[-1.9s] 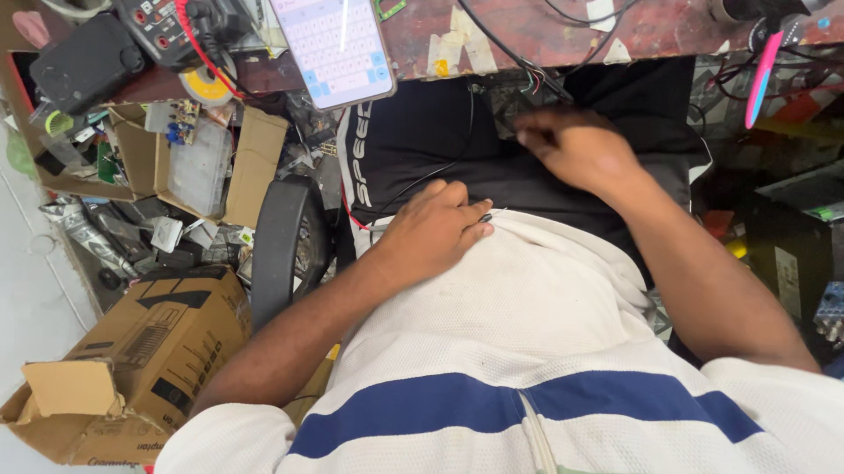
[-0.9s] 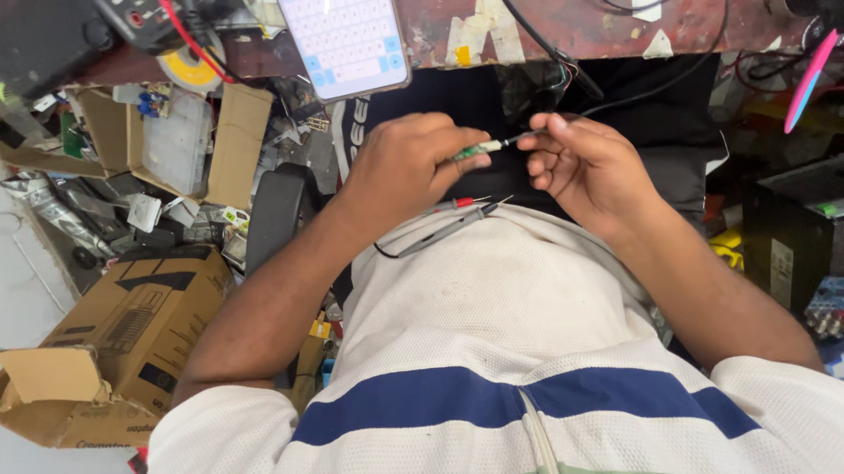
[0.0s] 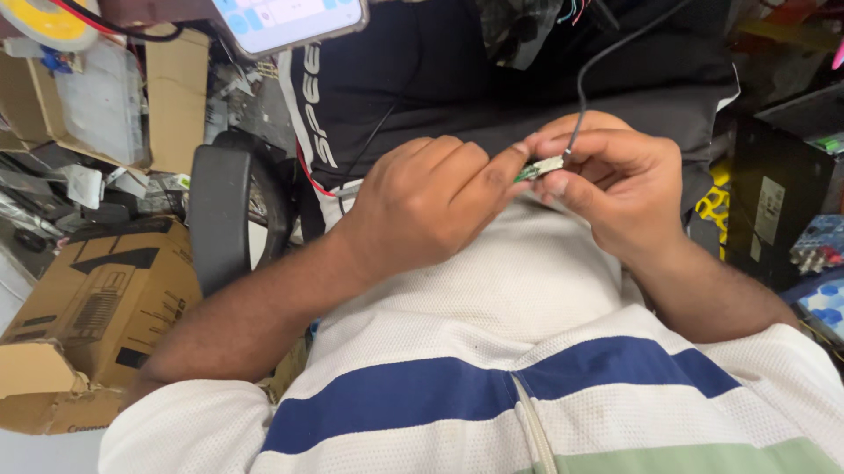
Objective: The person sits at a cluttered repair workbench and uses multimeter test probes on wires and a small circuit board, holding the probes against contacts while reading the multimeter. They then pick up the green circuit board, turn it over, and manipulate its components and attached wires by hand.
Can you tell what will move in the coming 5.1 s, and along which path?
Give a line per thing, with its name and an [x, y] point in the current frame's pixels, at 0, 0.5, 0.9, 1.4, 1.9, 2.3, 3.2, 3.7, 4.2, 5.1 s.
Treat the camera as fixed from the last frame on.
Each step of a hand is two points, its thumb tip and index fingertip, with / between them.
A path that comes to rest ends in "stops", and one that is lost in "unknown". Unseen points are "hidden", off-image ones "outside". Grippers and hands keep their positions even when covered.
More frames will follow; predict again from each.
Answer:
small green circuit board with black cable: [538, 169] [543, 167] [546, 157] [532, 164] [535, 172] [529, 158] [527, 150] [528, 158] [522, 149] [514, 152]
left hand: [511, 185]/[516, 154] [522, 186]/[531, 193] [527, 186]/[523, 152] [520, 180]/[512, 165] [512, 175]/[506, 163] [525, 170]/[509, 155] [509, 156]/[504, 150] [506, 144]/[495, 145] [512, 155]/[505, 142] [501, 155]/[503, 148]
right hand: [547, 182]/[545, 155] [544, 183]/[543, 169] [543, 171]/[539, 166] [520, 187]/[523, 167] [523, 188]/[535, 170] [534, 173]/[530, 159] [528, 168]/[524, 149] [554, 159]/[519, 164] [532, 164]/[527, 139] [513, 159]/[524, 144]

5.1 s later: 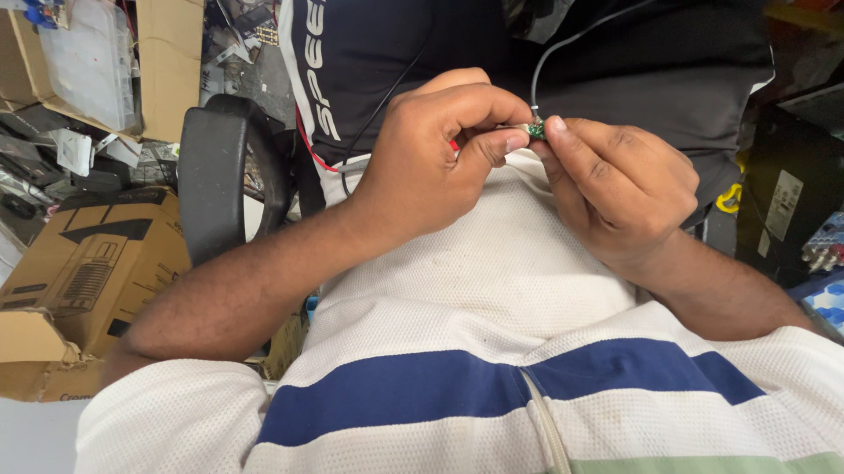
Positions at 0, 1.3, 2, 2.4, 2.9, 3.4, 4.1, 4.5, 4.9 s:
small green circuit board with black cable: [535, 130] [533, 124] [530, 147] [597, 171] [636, 210] [647, 220] [647, 215] [648, 216] [650, 224]
left hand: [521, 134]/[523, 126] outside outside [557, 187]/[562, 155] [580, 240]/[583, 207] [584, 247]/[582, 217] [582, 235]/[565, 214] stops
right hand: [533, 139]/[549, 122] [547, 137]/[535, 120] [544, 163]/[549, 146] [585, 183]/[617, 148] [630, 221]/[667, 160] [635, 231]/[679, 179] [639, 221]/[678, 172] [639, 222]/[680, 175] [650, 236]/[671, 178]

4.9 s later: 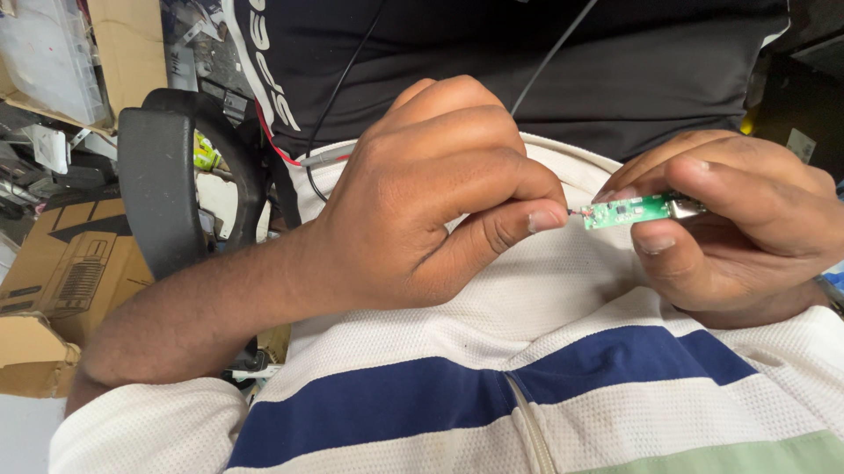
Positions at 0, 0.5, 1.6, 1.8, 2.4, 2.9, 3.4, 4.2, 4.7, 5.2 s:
small green circuit board with black cable: [640, 209] [646, 230] [628, 241] [613, 231] [597, 208] [580, 189] [564, 154] [569, 274] [578, 180] outside
left hand: [563, 232]/[548, 207] [576, 268]/[560, 237] outside/[574, 444] unknown
right hand: [642, 218]/[665, 154] [653, 242]/[679, 175] [632, 247]/[658, 200] [614, 238]/[632, 189] [598, 211]/[621, 170] [581, 185]/[603, 145] [580, 175]/[615, 58] [589, 8]/[564, 34] outside outside

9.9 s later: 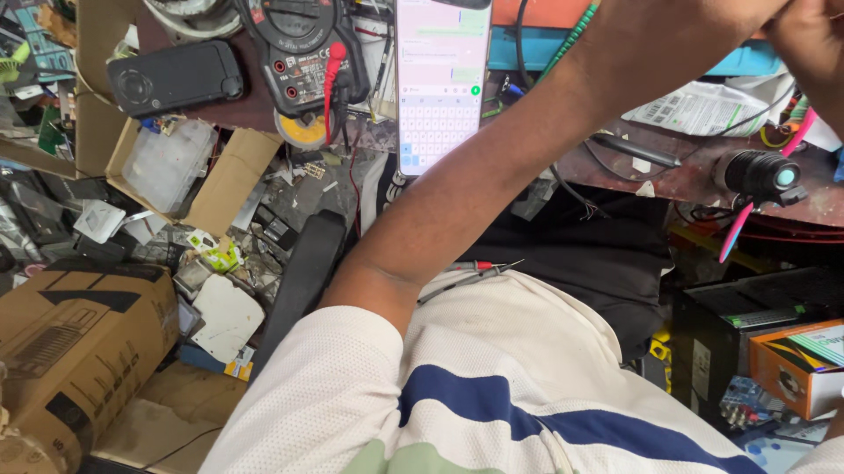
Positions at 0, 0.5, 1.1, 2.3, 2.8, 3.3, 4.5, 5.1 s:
black cable connector: hidden hidden hidden [708, 4] outside [739, 11] hidden hidden
right hand: [760, 20]/[752, 32] [749, 2]/[752, 11] [731, 3]/[749, 34] unknown

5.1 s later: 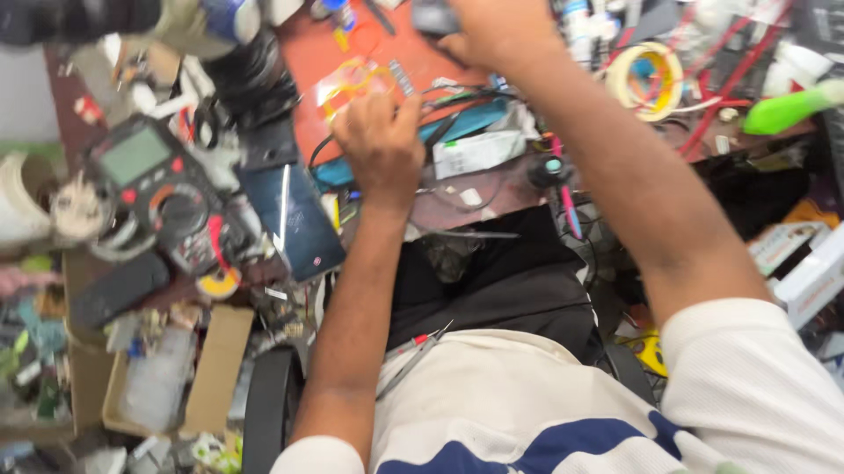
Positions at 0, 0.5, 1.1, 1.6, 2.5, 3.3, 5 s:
small green circuit board with black cable: hidden [434, 109] [434, 99] [433, 92] [435, 97] hidden [455, 109]
grey computer mouse: hidden [680, 94] [578, 163] [581, 152] [606, 160] [613, 158] hidden
left hand: [419, 107]/[416, 93] [411, 117]/[411, 105] [399, 114]/[398, 108] [403, 105]/[398, 98] [404, 104]/[398, 100] [402, 113]/[402, 101] [429, 113]/[419, 107]

